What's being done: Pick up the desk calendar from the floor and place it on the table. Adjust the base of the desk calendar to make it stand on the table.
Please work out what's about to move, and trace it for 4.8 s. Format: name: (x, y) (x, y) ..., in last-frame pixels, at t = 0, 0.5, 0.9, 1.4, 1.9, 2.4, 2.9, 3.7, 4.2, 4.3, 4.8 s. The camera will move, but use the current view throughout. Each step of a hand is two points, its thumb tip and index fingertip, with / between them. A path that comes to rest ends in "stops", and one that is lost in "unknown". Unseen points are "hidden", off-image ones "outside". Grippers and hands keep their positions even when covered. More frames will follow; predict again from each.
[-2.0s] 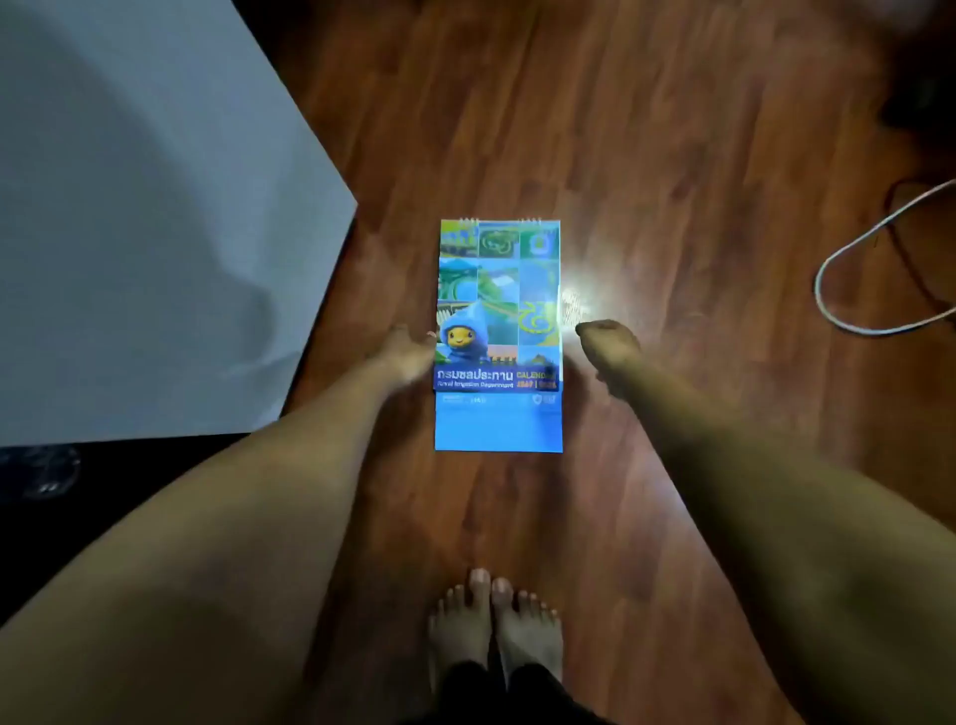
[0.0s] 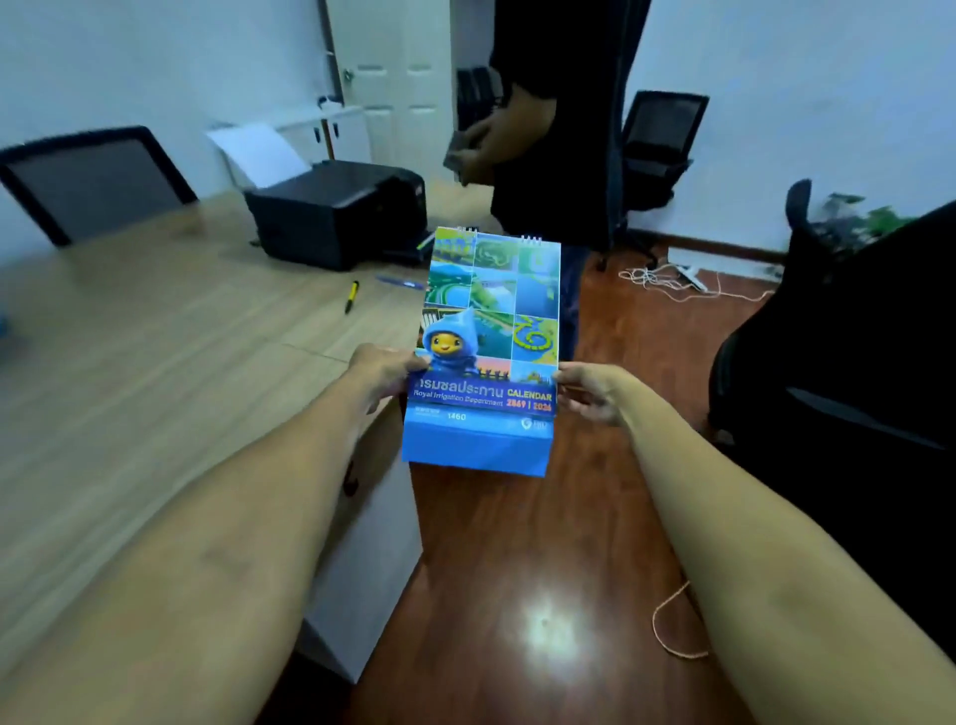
blue spiral-bound desk calendar: (485, 344) (104, 300) outside outside outside outside outside outside outside outside outside
left hand: (431, 365)/(425, 363) (18, 382)/outside outside outside outside outside outside outside outside outside outside
right hand: (556, 381)/(546, 376) (237, 339)/(215, 325) outside outside outside outside outside outside outside outside outside

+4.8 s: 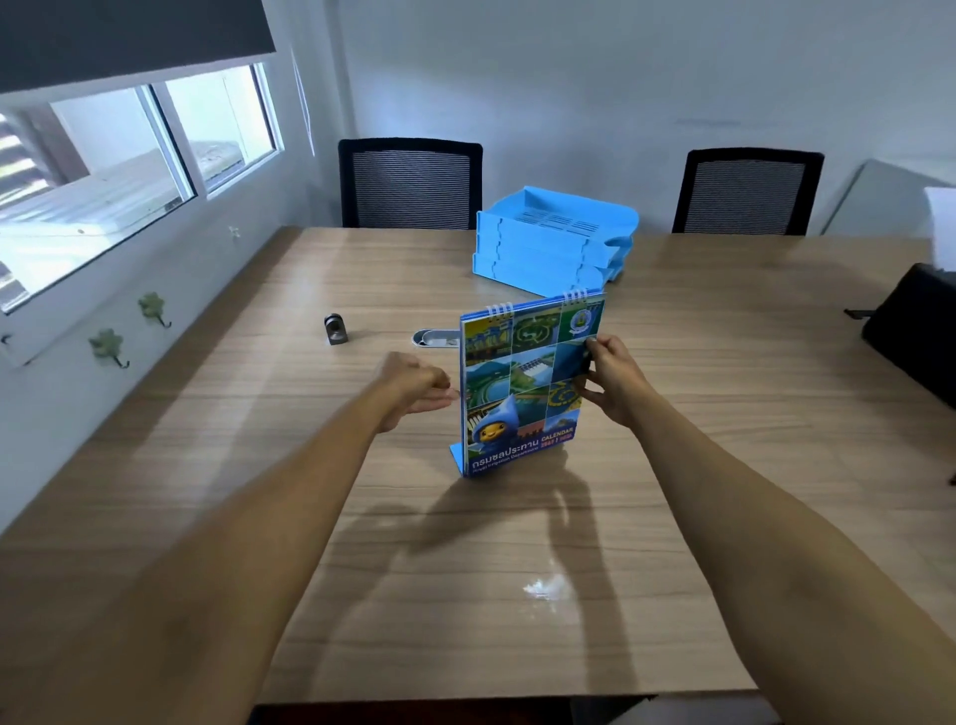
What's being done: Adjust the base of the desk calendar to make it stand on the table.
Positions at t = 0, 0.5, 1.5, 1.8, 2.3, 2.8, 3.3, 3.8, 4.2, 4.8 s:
blue spiral-bound desk calendar: (526, 386) (525, 380) (573, 397) (570, 393) (572, 391) (566, 387) (561, 356) (536, 380) (530, 380) (538, 377)
left hand: (450, 383)/(446, 383) (470, 401)/(481, 399) (572, 405)/(568, 368) (570, 397)/(577, 377) (570, 400)/(581, 370) (568, 404)/(560, 374) (552, 337)/(547, 336) (510, 351)/(509, 338) (498, 391)/(506, 346) (503, 378)/(473, 317)
right hand: (589, 341)/(583, 345) (539, 365)/(550, 358) (568, 442)/(570, 386) (561, 438)/(570, 378) (550, 430)/(578, 377) (560, 418)/(562, 376) (563, 372)/(561, 333) (554, 386)/(555, 349) (539, 424)/(547, 373) (576, 315)/(565, 274)

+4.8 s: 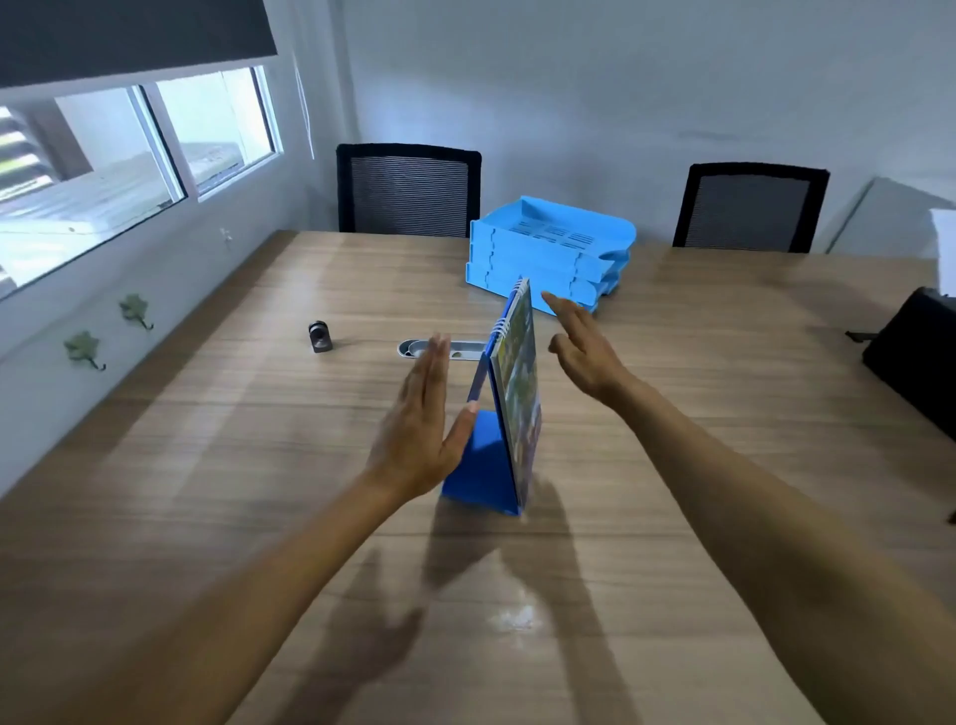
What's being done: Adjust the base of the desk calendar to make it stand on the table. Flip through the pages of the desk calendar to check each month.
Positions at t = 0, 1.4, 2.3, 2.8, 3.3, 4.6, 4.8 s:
blue spiral-bound desk calendar: (508, 401) (488, 392) (480, 405) (475, 397) (483, 387) (484, 399) (478, 413)
left hand: (471, 401)/(443, 336) (435, 321)/(400, 315) (420, 349)/(423, 355) (409, 310)/(410, 317) (437, 272)/(436, 246) (430, 376)/(443, 369) (414, 356)/(410, 359)
right hand: (555, 335)/(546, 292) (551, 361)/(590, 322) (559, 383)/(570, 373) (573, 336)/(579, 348) (568, 313)/(564, 280) (551, 375)/(540, 372) (570, 365)/(573, 351)

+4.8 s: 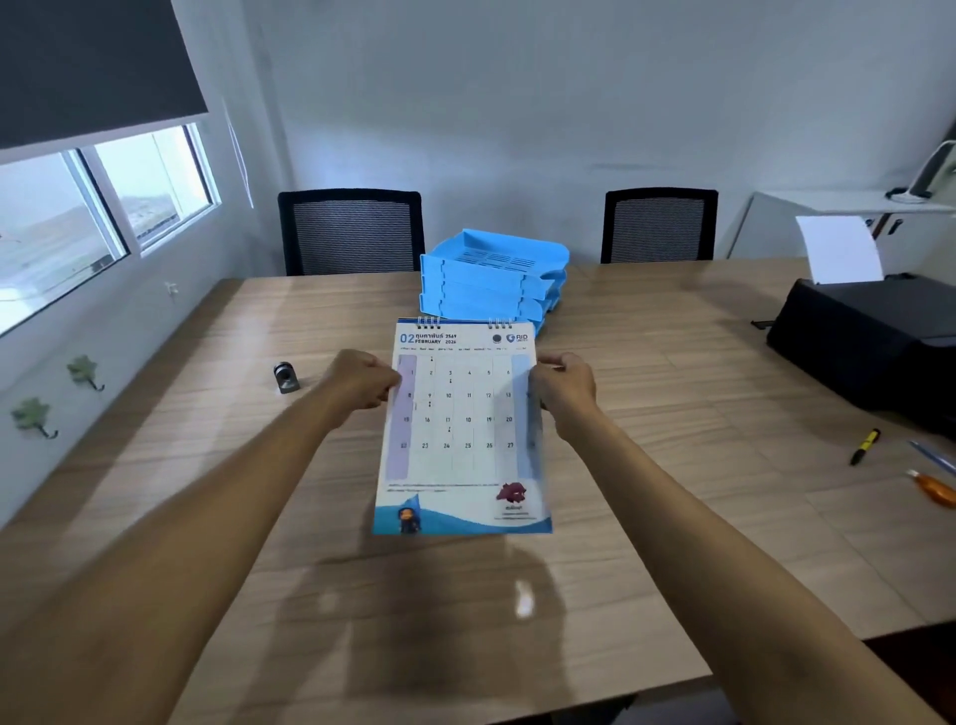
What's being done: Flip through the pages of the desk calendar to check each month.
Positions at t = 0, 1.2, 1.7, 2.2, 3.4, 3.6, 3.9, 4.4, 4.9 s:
left hand: (397, 377)/(394, 381) (398, 372)/(408, 375) (410, 388)/(418, 388) (371, 283)/(400, 291) (407, 387)/(427, 368) (400, 372)/(401, 377) (390, 298)/(400, 306) (422, 324)/(422, 302) (417, 378)/(428, 378)
right hand: (535, 368)/(536, 357) (514, 390)/(524, 369) (516, 387)/(507, 384) (550, 311)/(542, 299) (513, 398)/(505, 385) (523, 380)/(518, 380) (546, 317)/(539, 322) (513, 335)/(513, 305) (504, 397)/(515, 372)

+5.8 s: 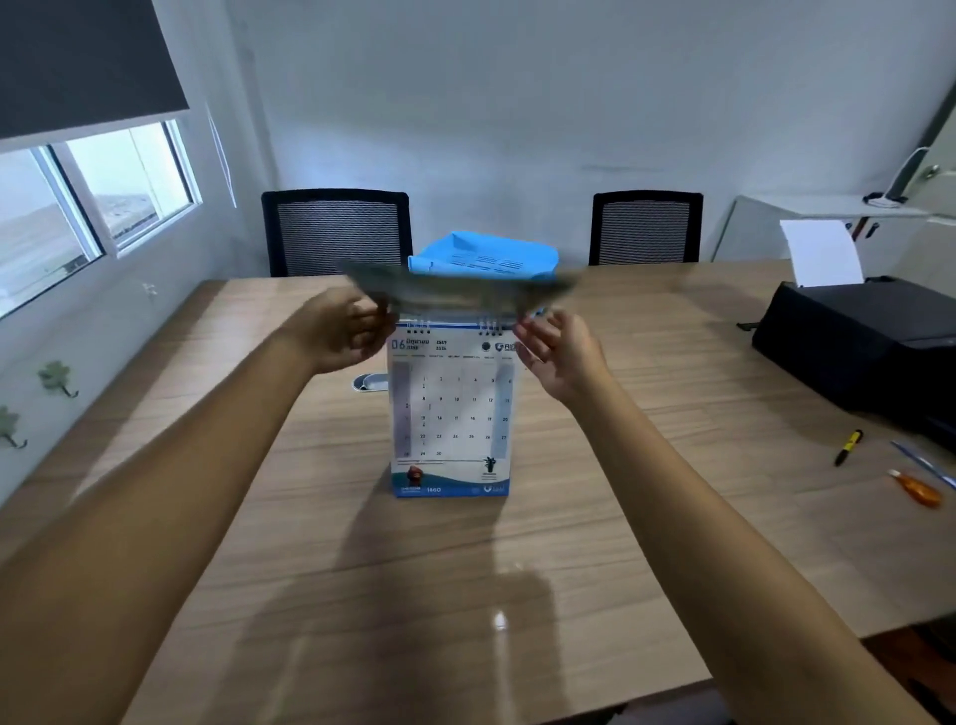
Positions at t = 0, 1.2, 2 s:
blue spiral-bound desk calendar: (451, 407) (438, 411) (418, 415)
left hand: (374, 296)/(388, 309) (362, 317)/(384, 351) (361, 467)/(328, 447)
right hand: (544, 319)/(536, 313) (500, 340)/(496, 359) (485, 475)/(505, 447)

